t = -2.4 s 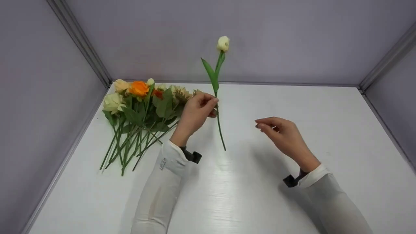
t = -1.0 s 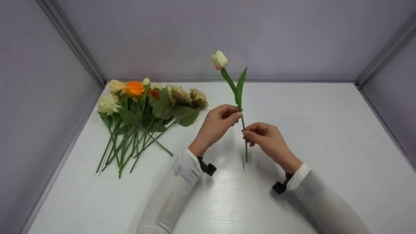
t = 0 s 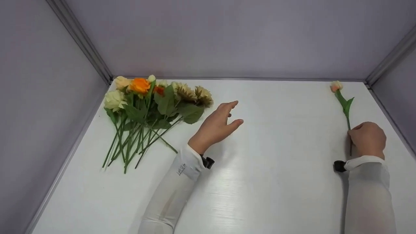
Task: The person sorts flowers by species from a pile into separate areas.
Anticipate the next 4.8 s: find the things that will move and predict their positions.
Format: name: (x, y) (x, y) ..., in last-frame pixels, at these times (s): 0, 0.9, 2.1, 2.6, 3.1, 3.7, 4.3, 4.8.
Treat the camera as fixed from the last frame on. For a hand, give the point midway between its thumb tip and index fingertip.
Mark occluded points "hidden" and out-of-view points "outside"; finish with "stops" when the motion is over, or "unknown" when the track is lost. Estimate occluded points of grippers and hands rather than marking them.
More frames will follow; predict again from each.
beige sunflower: (168, 109) (168, 109) (165, 108) (203, 94) (240, 95) (244, 96) (245, 97) (274, 91)
left hand: (240, 111) (213, 106) (164, 118) (204, 100) (242, 100) (245, 102) (246, 104) (252, 106)
right hand: (352, 133) (273, 119) (240, 140) (243, 137) (242, 135) (241, 140) (245, 134) (281, 122)

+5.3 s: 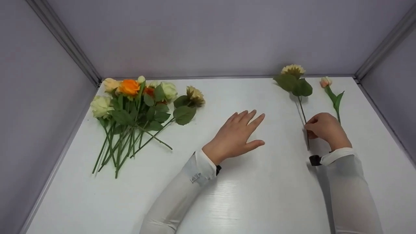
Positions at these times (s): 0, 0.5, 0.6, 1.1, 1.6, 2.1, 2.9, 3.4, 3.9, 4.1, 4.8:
greenish-white rose: (129, 124) (129, 124) (129, 124) (129, 124) (129, 124) (121, 124) (135, 104) (210, 95) (232, 89) (232, 92) (237, 98)
right hand: (303, 126) (302, 129) (301, 129) (293, 118) (252, 130) (244, 137) (245, 136) (243, 133) (236, 132) (237, 133) (242, 130)

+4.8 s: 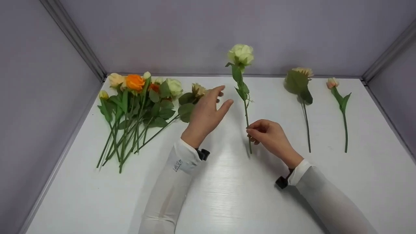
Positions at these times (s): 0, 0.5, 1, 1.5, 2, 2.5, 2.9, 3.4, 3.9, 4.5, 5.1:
greenish-white rose: (244, 98) (248, 107) (244, 107) stops
beige sunflower: (177, 116) (177, 116) (177, 116) (177, 116) (177, 116) (177, 116) (181, 115) (207, 90) (241, 76) (231, 89) (245, 95)
left hand: (230, 95) (213, 90) (217, 93) (234, 109) (169, 121) (161, 131) (168, 129) (204, 110) (242, 101) (233, 96) (246, 105)
right hand: (247, 130) (251, 129) (251, 125) (274, 109) (251, 125) (237, 138) (239, 137) (241, 134) (238, 133) (235, 144) (252, 125)

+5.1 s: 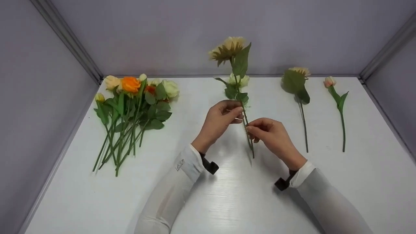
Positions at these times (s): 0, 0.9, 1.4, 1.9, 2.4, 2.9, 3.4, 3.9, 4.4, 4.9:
beige sunflower: (240, 96) (289, 102) stops
greenish-white rose: (153, 113) (153, 113) (153, 113) (153, 113) (153, 113) (152, 115) (154, 113) (183, 108) (219, 97) (233, 94)
left hand: (242, 106) (263, 135) (262, 136) (255, 130) (198, 118) (148, 124) (150, 122) (182, 115) (221, 103) (234, 102)
right hand: (248, 126) (295, 122) (297, 123) (293, 115) (250, 129) (222, 157) (225, 153) (226, 150) (231, 138) (235, 138)

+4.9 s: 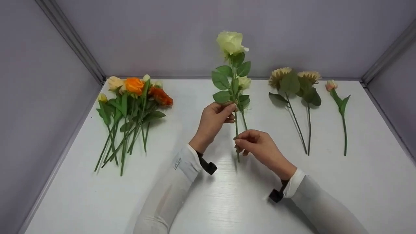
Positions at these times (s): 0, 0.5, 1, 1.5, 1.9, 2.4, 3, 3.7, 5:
greenish-white rose: (235, 96) (236, 95) (226, 95) (229, 107) (230, 112) stops
white tulip: (142, 106) (142, 106) (142, 106) (142, 106) (142, 106) (142, 106) (142, 107) (143, 109) (238, 102)
left hand: (235, 104) (238, 108) (230, 105) (231, 111) (232, 119) (212, 116) (147, 108) (144, 113) (238, 107)
right hand: (236, 140) (237, 140) (246, 127) (261, 117) (259, 119) (252, 124) (246, 129) (245, 131) (238, 139)

